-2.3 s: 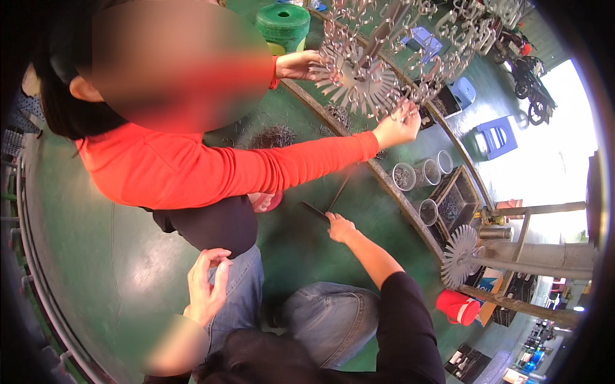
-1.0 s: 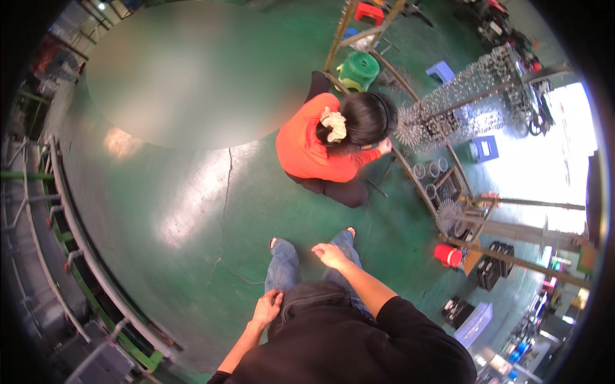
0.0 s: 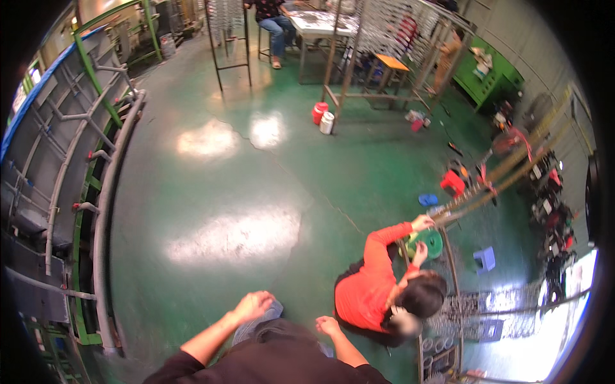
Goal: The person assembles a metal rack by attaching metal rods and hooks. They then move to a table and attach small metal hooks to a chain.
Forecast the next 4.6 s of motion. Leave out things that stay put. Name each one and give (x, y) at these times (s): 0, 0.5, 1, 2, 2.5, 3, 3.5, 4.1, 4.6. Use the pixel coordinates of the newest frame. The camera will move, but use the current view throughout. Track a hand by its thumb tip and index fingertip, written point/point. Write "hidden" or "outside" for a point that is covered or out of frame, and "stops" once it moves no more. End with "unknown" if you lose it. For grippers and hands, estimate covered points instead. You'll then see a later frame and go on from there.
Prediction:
left hand: (271, 301)/(273, 299) (312, 93)/(320, 92) (289, 30)/(294, 30) (288, 31)/(288, 32) (317, 23)/(318, 23) (315, 24)/(316, 23) (323, 29)/(324, 28) (322, 26)/(322, 25) (312, 23)/(312, 24)
right hand: (319, 321)/(316, 320) (316, 213)/(316, 216) (291, 93)/(289, 95) (314, 36)/(313, 37) (330, 29)/(329, 27) (341, 29)/(340, 28) (320, 24)/(318, 22) (322, 24)/(322, 23) (324, 26)/(323, 25)

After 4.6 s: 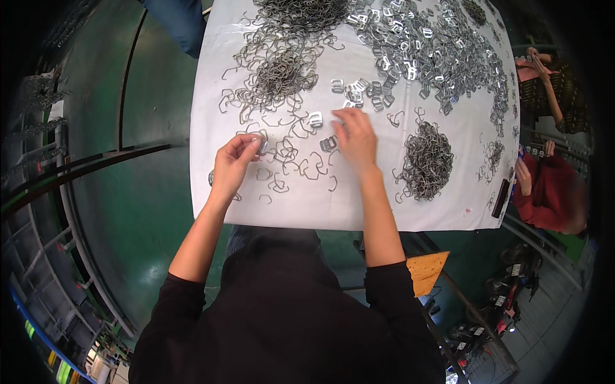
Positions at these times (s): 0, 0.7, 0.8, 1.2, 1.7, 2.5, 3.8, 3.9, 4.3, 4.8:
chain of metal buckles and hooks: (261, 143) (237, 181) (236, 175) (260, 167) (311, 185) (350, 206) (329, 164) (333, 162) (358, 167) (349, 162)
left hand: (258, 143)/(261, 139) (232, 178)/(236, 173) (231, 176)/(237, 169) (256, 167)/(261, 158) (303, 184)/(303, 175) (321, 139)/(330, 125) (314, 160)/(315, 156) (319, 161)/(320, 157) (333, 121)/(335, 109) (345, 128)/(345, 121)
right hand: (335, 125)/(335, 114) (304, 116)/(309, 112) (309, 117)/(316, 114) (300, 159)/(306, 162) (318, 191)/(327, 195) (348, 207)/(359, 216) (334, 172)/(332, 170) (340, 169)/(338, 167) (365, 175)/(364, 175) (353, 168)/(354, 169)

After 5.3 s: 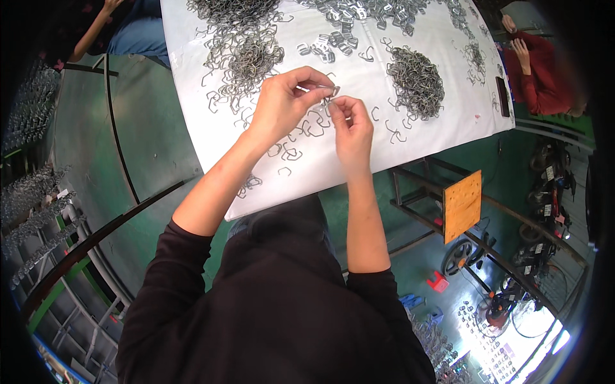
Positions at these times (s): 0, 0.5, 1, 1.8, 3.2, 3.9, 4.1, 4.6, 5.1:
chain of metal buckles and hooks: (329, 98) (241, 83) (211, 107) (202, 129) (358, 89) (329, 80) (319, 82) (303, 86) (275, 95)
left hand: (325, 92)/(326, 86) (234, 83)/(234, 75) (203, 105)/(202, 98) (194, 129)/(194, 122) (304, 54)/(298, 46) (329, 71)/(329, 66) (318, 78)/(316, 71) (300, 85)/(298, 76) (275, 86)/(274, 77)
right hand: (333, 107)/(337, 105) (316, 123)/(317, 121) (295, 103)/(292, 98) (287, 121)/(292, 118) (366, 93)/(376, 93) (333, 90)/(341, 90) (321, 91)/(331, 92) (304, 96)/(314, 95) (300, 151)/(304, 147)

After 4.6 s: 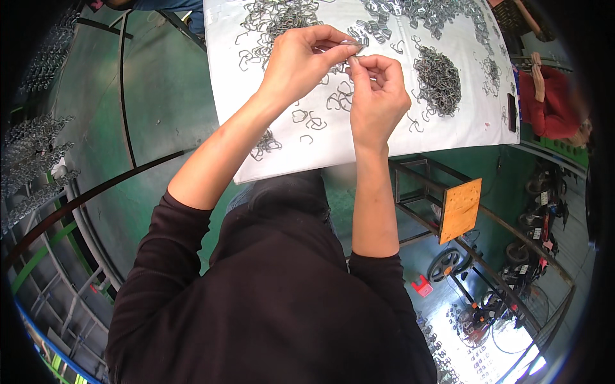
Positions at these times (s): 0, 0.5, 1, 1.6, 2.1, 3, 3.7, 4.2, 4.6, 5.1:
chain of metal buckles and hooks: (355, 52) (327, 53) (319, 49) (402, 56) (423, 74) (370, 34) (361, 30) (401, 59) (429, 69) (438, 75)
left hand: (353, 49)/(350, 43) (331, 44)/(329, 38) (317, 43)/(320, 36) (357, 36)/(358, 30) (364, 42)/(363, 40) (364, 21)/(366, 17) (351, 15)/(353, 9) (394, 54)/(396, 45) (367, 21)/(366, 17) (354, 36)/(354, 28)
right hand: (353, 60)/(363, 61) (324, 122)/(328, 119) (334, 99)/(339, 101) (424, 60)/(437, 68) (439, 76)/(450, 83) (413, 117)/(414, 117) (377, 93)/(382, 95) (426, 76)/(436, 77) (453, 74)/(465, 80) (464, 77)/(475, 85)

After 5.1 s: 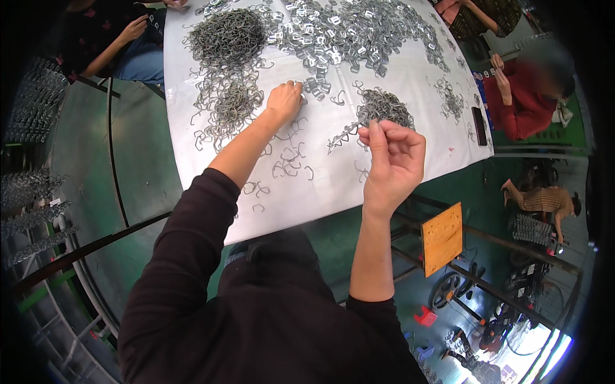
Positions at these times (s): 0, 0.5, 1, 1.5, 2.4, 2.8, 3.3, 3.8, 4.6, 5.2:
chain of metal buckles and hooks: (344, 135) (321, 129) (301, 117) (194, 116) (98, 162) (98, 165) (103, 183) (108, 191) (147, 168) (174, 138)
loose heap of wire hooks: (234, 102) (234, 102) (234, 102) (234, 102) (234, 102) (208, 86) (155, 128) (208, 80) (228, 84) (228, 84)
left hand: (299, 96)/(298, 87) (313, 93)/(314, 83) (293, 109)/(295, 100) (182, 118)/(178, 102) (78, 166)/(72, 157) (71, 178)/(66, 166) (68, 199)/(63, 186) (80, 207)/(72, 197) (105, 187)/(99, 174) (127, 162)/(119, 151)
right hand: (374, 128)/(389, 132) (343, 125)/(353, 129) (305, 127)/(317, 129) (310, 151)/(330, 139) (244, 179)/(260, 147) (227, 102)/(241, 73) (249, 188)/(243, 160) (216, 112)/(209, 99) (335, 89)/(341, 79) (354, 71)/(354, 67)

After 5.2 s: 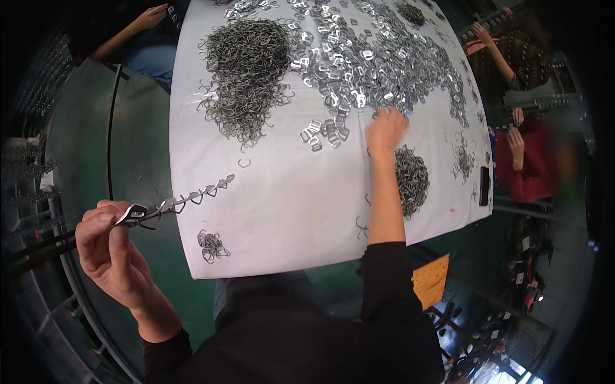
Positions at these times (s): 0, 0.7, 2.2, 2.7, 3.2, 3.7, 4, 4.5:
chain of metal buckles and hooks: (173, 204) (173, 193) (229, 246) (234, 256) (225, 295) (283, 344) (313, 332) (333, 306)
handful of flat metal buckles: (325, 132) (323, 121) (314, 152) stops
left hand: (119, 228)/(109, 216) (132, 218)/(120, 207) (175, 257)/(169, 246) (184, 264)/(176, 260) (194, 294)/(186, 286) (271, 341)/(275, 340) (306, 336)/(311, 334) (336, 319)/(340, 317)
right hand: (375, 116)/(376, 111) (308, 119)/(308, 104) (425, 177)/(430, 158) (360, 149)/(368, 132) unknown

